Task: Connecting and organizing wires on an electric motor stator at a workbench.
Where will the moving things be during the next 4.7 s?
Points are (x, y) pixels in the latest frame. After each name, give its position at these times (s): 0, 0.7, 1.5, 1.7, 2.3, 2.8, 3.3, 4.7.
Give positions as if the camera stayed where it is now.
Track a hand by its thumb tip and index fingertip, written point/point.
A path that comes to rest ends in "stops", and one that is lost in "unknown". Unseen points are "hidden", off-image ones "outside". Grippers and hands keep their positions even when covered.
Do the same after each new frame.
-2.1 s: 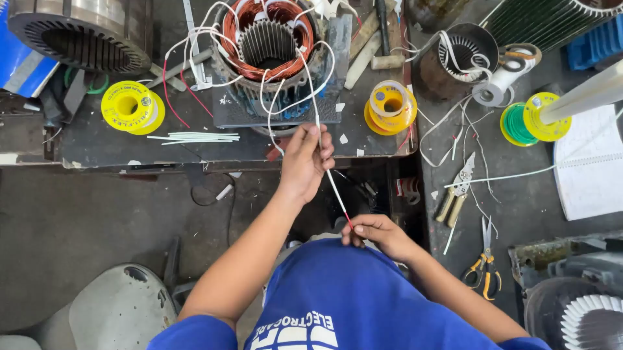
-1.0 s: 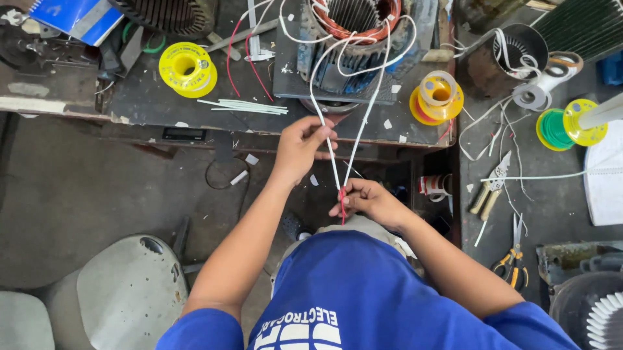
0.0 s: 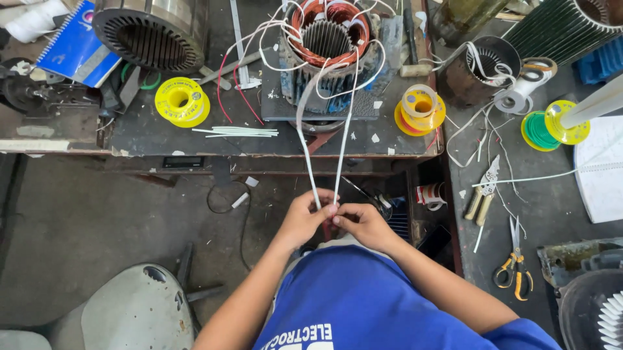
white-sleeved lead wire with red tip: (346, 131) (348, 129) (365, 128) (361, 128) (369, 128) (366, 123) (371, 108) (378, 131)
white-sleeved lead wire with red tip: (302, 134) (315, 129) (311, 104) stops
left hand: (337, 206)/(335, 195) (317, 202)/(323, 220) (298, 186)/(283, 173) (326, 188)/(334, 204) (329, 193)/(320, 224) (333, 192)/(321, 220) (335, 197)/(321, 226) (344, 205)/(329, 234)
right hand: (333, 220)/(329, 221) (338, 162)/(343, 147) (362, 145)/(353, 145) (361, 144)/(353, 144) (358, 163)/(370, 141) (363, 146)/(351, 143) (374, 104)/(369, 110) (365, 165)/(376, 140)

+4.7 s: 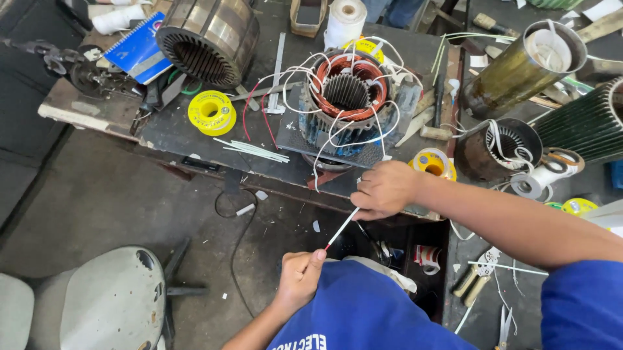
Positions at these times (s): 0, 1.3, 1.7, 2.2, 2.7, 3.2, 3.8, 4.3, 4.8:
white-sleeved lead wire with red tip: (372, 190) (349, 186) (353, 182) (355, 179) (353, 166) (350, 176) (350, 189) (351, 188) (364, 173)
white-sleeved lead wire with red tip: (323, 148) (323, 148) (323, 148) (323, 148) (324, 159) (336, 171) (347, 195) (348, 196) (336, 179)
left hand: (322, 252)/(302, 276) (270, 235)/(286, 241) (330, 254)/(332, 251) (345, 263)/(348, 259) (324, 187)/(328, 176) (342, 181)/(346, 178) (351, 191)/(356, 189) (354, 188)/(358, 184) (306, 226)/(311, 218)
right hand: (353, 219)/(369, 198) (348, 185)/(344, 180) (361, 171)/(353, 165) (359, 170)/(353, 168) (349, 183)/(346, 173) (339, 183)/(344, 169) (328, 247)/(321, 240) (331, 248)/(324, 247) (352, 249)/(355, 240)

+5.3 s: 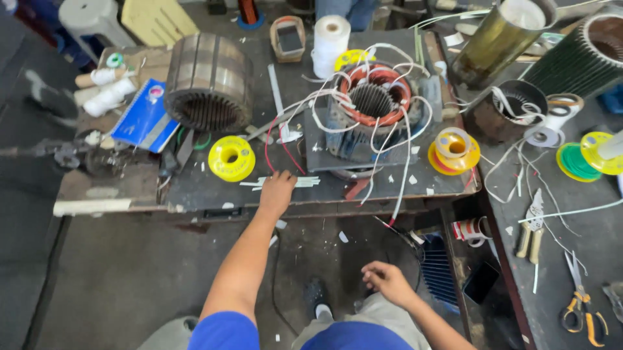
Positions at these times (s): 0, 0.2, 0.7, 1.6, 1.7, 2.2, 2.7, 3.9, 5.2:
red lead wire: (270, 131) (270, 131) (270, 131) (274, 104) (280, 96) (270, 92) (275, 93) (267, 103) (273, 127)
white insulation sleeve: hidden hidden (243, 139) (237, 136) (234, 139) (224, 142) (225, 143) (208, 147) (239, 143)
left hand: (284, 190)/(292, 180) (288, 182)/(290, 176) (255, 143)/(252, 138) (228, 141)/(244, 138) (227, 143)/(240, 141) (232, 139)/(237, 138) (241, 142)/(244, 137) (234, 144)/(241, 150) (248, 141)/(254, 147)
right hand: (367, 274)/(363, 274) (362, 265)/(359, 267) (309, 188)/(303, 177) (253, 147)/(256, 142) (252, 142)/(258, 133) (244, 128)/(250, 121) (248, 127)/(253, 120) (233, 138)/(233, 138) (280, 125)/(276, 127)

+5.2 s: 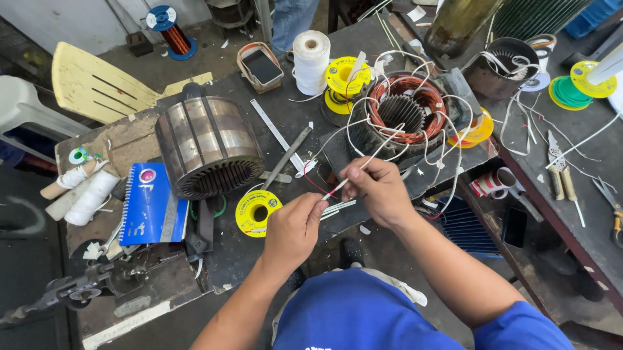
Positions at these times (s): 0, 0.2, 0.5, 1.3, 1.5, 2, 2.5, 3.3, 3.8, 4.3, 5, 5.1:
red lead wire: (349, 178) (348, 181) (347, 179) (344, 182) (338, 188) (341, 186) (341, 179) (344, 165) (341, 168) (343, 174) (323, 210) (324, 214)
white insulation sleeve: (310, 206) (316, 202) (315, 202) (312, 212) (310, 220) (315, 212) (315, 201) (315, 193) (316, 193) (305, 216) (286, 240) (288, 243)
left hand: (322, 201)/(325, 203) (326, 199)/(328, 199) (324, 197)/(329, 199) (298, 233)/(305, 236) (309, 240)/(313, 227) (322, 211)/(326, 211) (317, 203)/(321, 196) (316, 196)/(313, 189) (318, 194)/(323, 197) (270, 254)/(280, 264) (267, 255)/(249, 274) (265, 253)/(252, 278)
right hand: (349, 171)/(340, 172) (344, 176)/(339, 179) (341, 172)/(334, 178) (336, 188)/(331, 189) (327, 202)/(325, 201) (327, 201)/(326, 200) (324, 192)/(325, 186) (323, 181)/(324, 182) (322, 182)/(319, 183) (332, 183)/(325, 179) (294, 243)/(307, 226) (297, 244)/(313, 230)

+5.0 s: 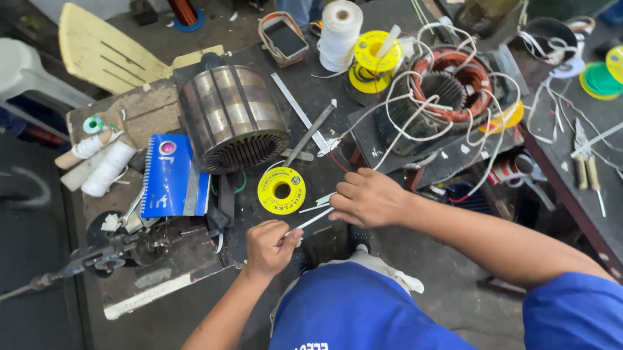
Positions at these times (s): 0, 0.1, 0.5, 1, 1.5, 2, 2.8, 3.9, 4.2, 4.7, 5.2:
red lead wire: (358, 187) (359, 191) (368, 185) (360, 183) (367, 183) (359, 182) (361, 179) (375, 156) (381, 153) (353, 170) (362, 167)
white insulation sleeve: (319, 216) (321, 219) (326, 218) (335, 219) (340, 226) (330, 223) (309, 203) (323, 185) (327, 182) (323, 192) (317, 199)
left hand: (300, 230)/(280, 249) (298, 228)/(282, 253) (295, 239)/(283, 266) (309, 255)/(306, 268) (317, 255)/(305, 273) (308, 249)/(294, 268) (266, 233)/(268, 219) (256, 217)/(273, 228) (252, 217)/(267, 226) (266, 223)/(281, 228) (260, 220)/(273, 236)
right hand: (329, 219)/(341, 202) (332, 220)/(346, 207) (344, 211)/(360, 197) (365, 191)/(349, 185) (367, 185)/(359, 190) (336, 215)/(345, 201) (335, 197)/(337, 196) (356, 167)/(365, 168) (371, 162)/(376, 163) (310, 209)/(309, 190) (321, 200)/(340, 190)

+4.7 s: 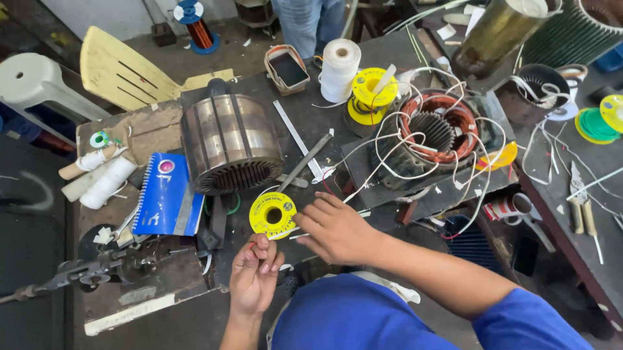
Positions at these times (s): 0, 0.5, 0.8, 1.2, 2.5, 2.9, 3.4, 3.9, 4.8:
red lead wire: (341, 204) (350, 201) (356, 201) (365, 192) (364, 212) (366, 209) (377, 198) (368, 188) (369, 195)
white insulation sleeve: (310, 224) (304, 229) (308, 223) (312, 215) (317, 228) (320, 229) (329, 220) (320, 216) (319, 216)
left hand: (251, 251)/(265, 257) (246, 247)/(258, 264) (246, 241)/(260, 256) (243, 238)/(258, 248) (249, 246)/(261, 259) (251, 242)/(262, 256) (243, 246)/(256, 253) (242, 251)/(256, 263) (240, 240)/(256, 245)
right hand: (295, 240)/(296, 221) (308, 232)/(327, 222) (334, 217)/(337, 213) (350, 201)/(352, 204) (327, 232)/(331, 217) (334, 228)/(350, 221) (363, 209)/(359, 203) (365, 198)/(358, 195) (354, 210)/(360, 207)

